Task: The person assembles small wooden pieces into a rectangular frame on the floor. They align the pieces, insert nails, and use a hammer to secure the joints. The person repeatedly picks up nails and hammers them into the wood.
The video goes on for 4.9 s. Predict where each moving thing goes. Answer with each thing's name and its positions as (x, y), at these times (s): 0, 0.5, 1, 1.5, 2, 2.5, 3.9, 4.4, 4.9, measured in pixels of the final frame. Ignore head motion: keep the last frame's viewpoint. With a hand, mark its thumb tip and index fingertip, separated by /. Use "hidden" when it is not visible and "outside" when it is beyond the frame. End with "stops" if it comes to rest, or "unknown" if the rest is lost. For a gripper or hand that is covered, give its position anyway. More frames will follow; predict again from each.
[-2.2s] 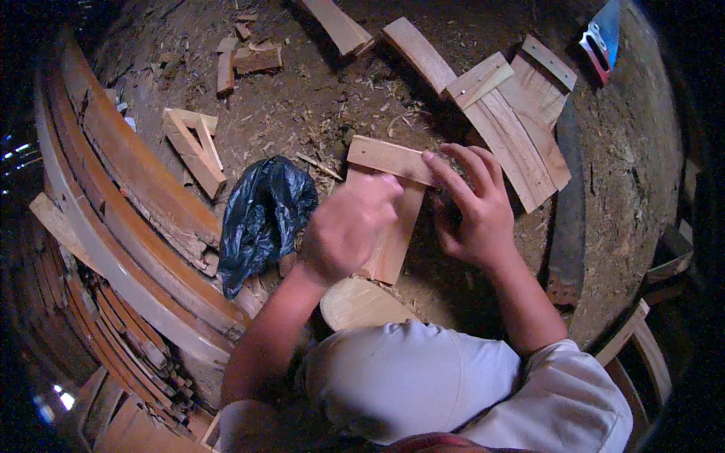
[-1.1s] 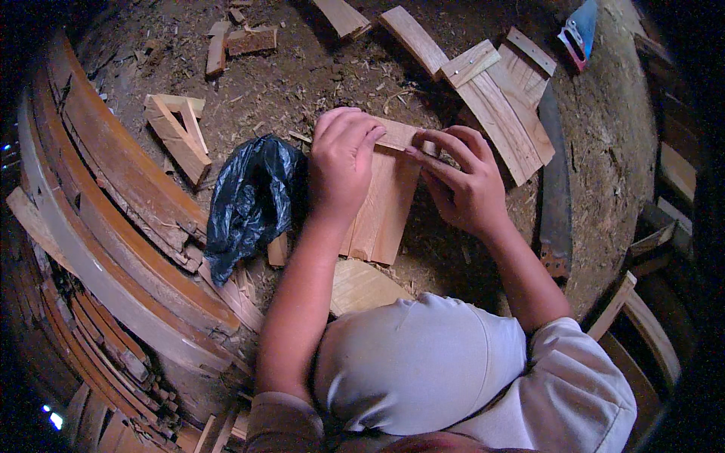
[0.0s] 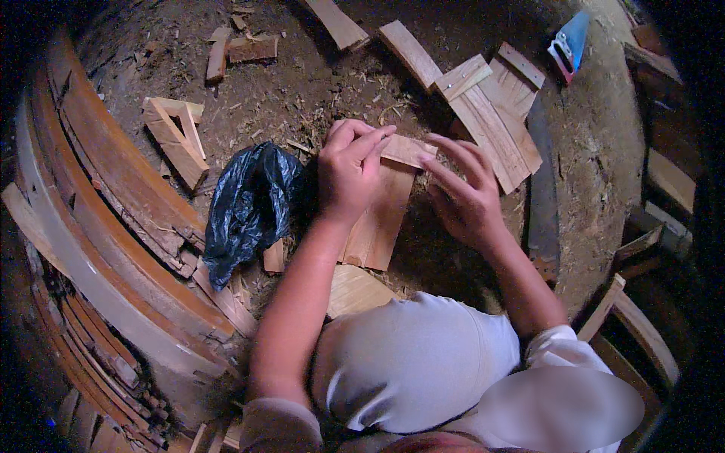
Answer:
green-handled claw hammer: hidden (487, 228) (471, 164) (477, 151) (448, 156) (472, 163) (445, 163) (454, 158) (487, 163)
left hand: (382, 141)/(392, 126) (388, 137)/(390, 127) (392, 136)/(391, 133) (391, 134)/(394, 129) (384, 132)/(390, 131) (383, 135)/(390, 130) (380, 141)/(379, 138) (391, 140)/(384, 138) (392, 139)/(387, 132)
right hand: (435, 189)/(422, 157) (511, 261)/(510, 240) (493, 229)/(485, 203) (494, 215)/(491, 181) (487, 220)/(477, 189) (487, 228)/(486, 201) (488, 232)/(478, 186) (494, 234)/(488, 189) (506, 234)/(503, 195)

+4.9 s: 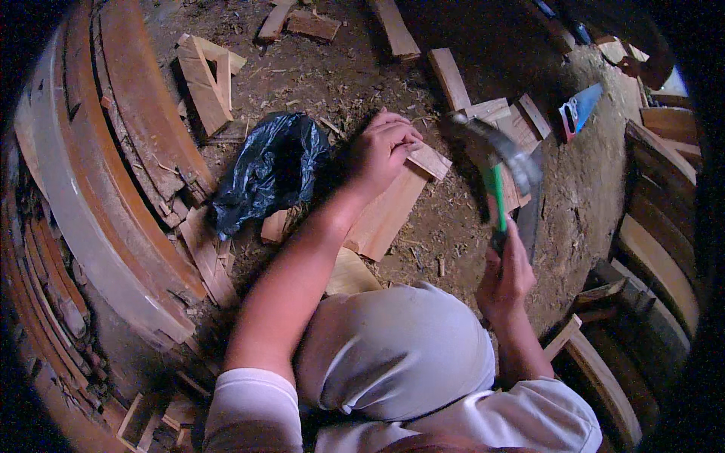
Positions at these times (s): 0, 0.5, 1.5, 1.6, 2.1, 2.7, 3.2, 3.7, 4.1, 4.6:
green-handled claw hammer: (498, 187) (459, 178) (455, 161) (470, 157) (499, 163) (506, 159) (546, 156) (493, 163) (467, 167) (451, 166)
left hand: (418, 147)/(415, 140) (416, 149)/(417, 142) (405, 209)/(361, 141) (402, 210)/(362, 142) (407, 210)/(366, 139) (402, 211)/(365, 141) (405, 212)/(362, 142) (408, 209)/(368, 138) (410, 211)/(372, 138) (401, 206)/(361, 138)
right hand: (499, 249)/(508, 214) (484, 249)/(487, 214) (492, 229)/(484, 185) (494, 232)/(491, 189) (511, 236)/(515, 195) (515, 231)/(526, 194) (523, 233)/(546, 193) (494, 230)/(498, 190) (491, 230)/(487, 192) (485, 227)/(480, 185)

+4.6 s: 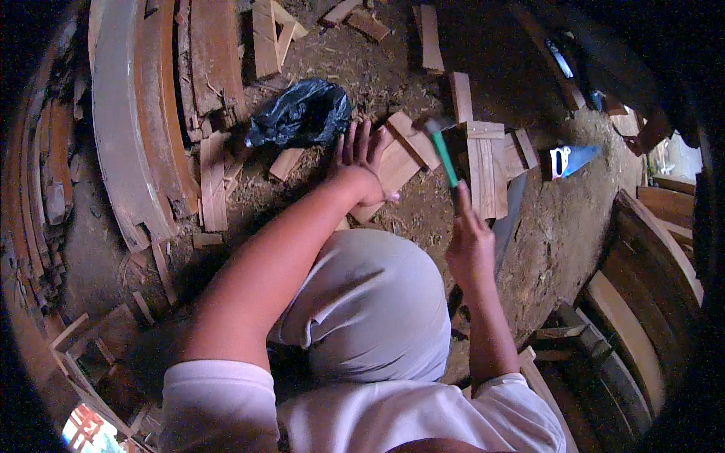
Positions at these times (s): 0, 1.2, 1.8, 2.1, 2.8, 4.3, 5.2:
green-handled claw hammer: (443, 155) (455, 162) (409, 166) (409, 166) (409, 166) (409, 166) (387, 165)
small metal nails: hidden hidden hidden hidden hidden (281, 296) (436, 98)
left hand: (392, 192)/(376, 124) (407, 196)/(389, 130) (228, 226)/(226, 198) (235, 220)/(230, 203) (244, 239)/(229, 227) (278, 306)/(281, 279) (438, 97)/(437, 100)
right hand: (461, 221)/(464, 181) (461, 220)/(469, 185) (450, 198)/(448, 175) (354, 107)/(356, 97) (350, 97)/(356, 90) (307, 302)/(313, 295) (405, 213)/(411, 198)

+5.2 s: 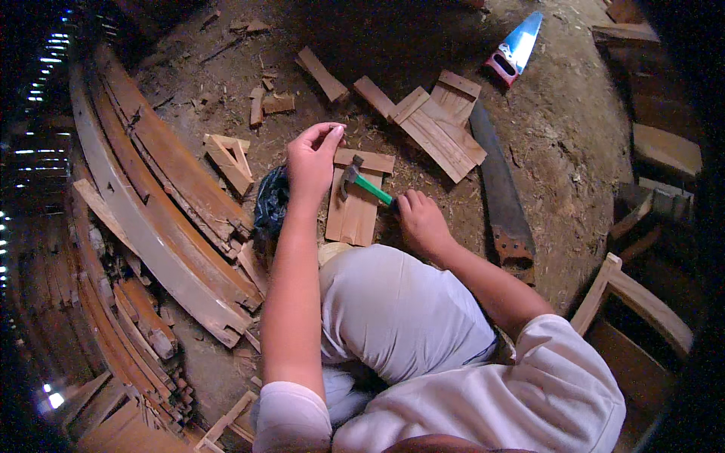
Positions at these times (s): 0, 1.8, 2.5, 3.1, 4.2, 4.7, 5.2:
green-handled claw hammer: (373, 188) (415, 224) (432, 166) (430, 162) (415, 178) (418, 176) (484, 200)
left hand: (338, 128)/(343, 128) (376, 159)/(377, 157) (386, 161)/(387, 145) (385, 159)/(385, 154) (387, 161)/(385, 153) (386, 162)/(385, 156) (357, 161)/(358, 140)
right hand: (408, 216)/(405, 201) (446, 248)/(441, 227) (457, 210)/(444, 184) (449, 209)/(437, 180) (450, 214)/(432, 183) (448, 215)/(438, 188) (480, 249)/(483, 243)

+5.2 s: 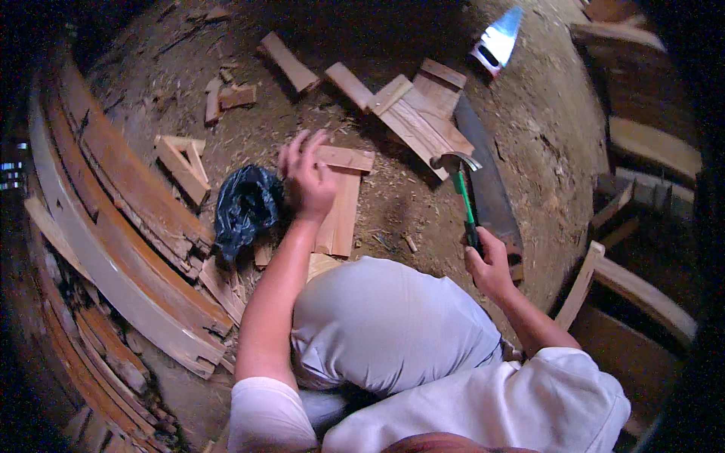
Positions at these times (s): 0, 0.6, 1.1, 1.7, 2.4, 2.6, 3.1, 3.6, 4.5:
green-handled claw hammer: (464, 196) (446, 205) (413, 152) (423, 142) (410, 174) (474, 128) (461, 155) (419, 175) (414, 166)
left hand: (323, 161)/(324, 136) (326, 175)/(316, 142) (337, 180)/(328, 142) unknown
right hand: (465, 248)/(467, 241) (459, 259)/(462, 243) (441, 219)/(440, 196) (454, 215)/(452, 205) (447, 215)/(454, 213) (469, 210)/(470, 202) (458, 214)/(459, 213) (435, 220)/(439, 228) (442, 225)/(447, 214)

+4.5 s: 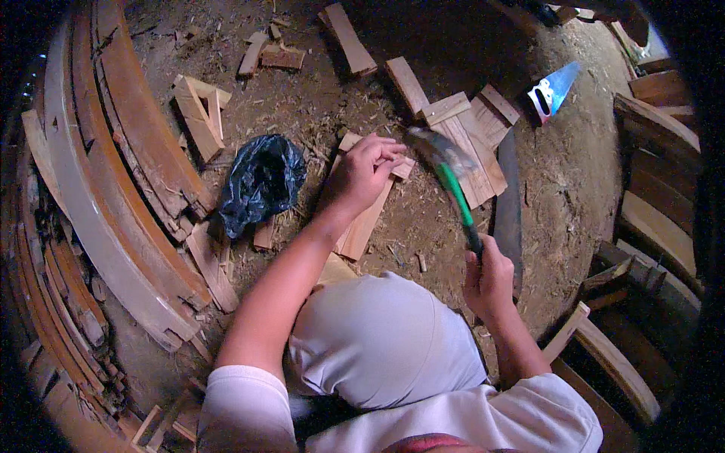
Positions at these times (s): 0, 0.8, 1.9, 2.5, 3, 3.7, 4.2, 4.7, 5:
green-handled claw hammer: (453, 187) (457, 196) (431, 191) (477, 190) (436, 191) (479, 192) (443, 187) (488, 170) (444, 191)
left hand: (397, 161)/(392, 159) (395, 161)/(392, 159) (394, 193)/(371, 129) stops
right hand: (463, 253)/(472, 243) (463, 259)/(468, 244) (459, 251)/(467, 243) (473, 253)/(478, 238) (469, 250)/(469, 239) (471, 248)/(474, 240) (467, 242)/(470, 232) (478, 243)/(484, 237) (469, 244)/(475, 239)

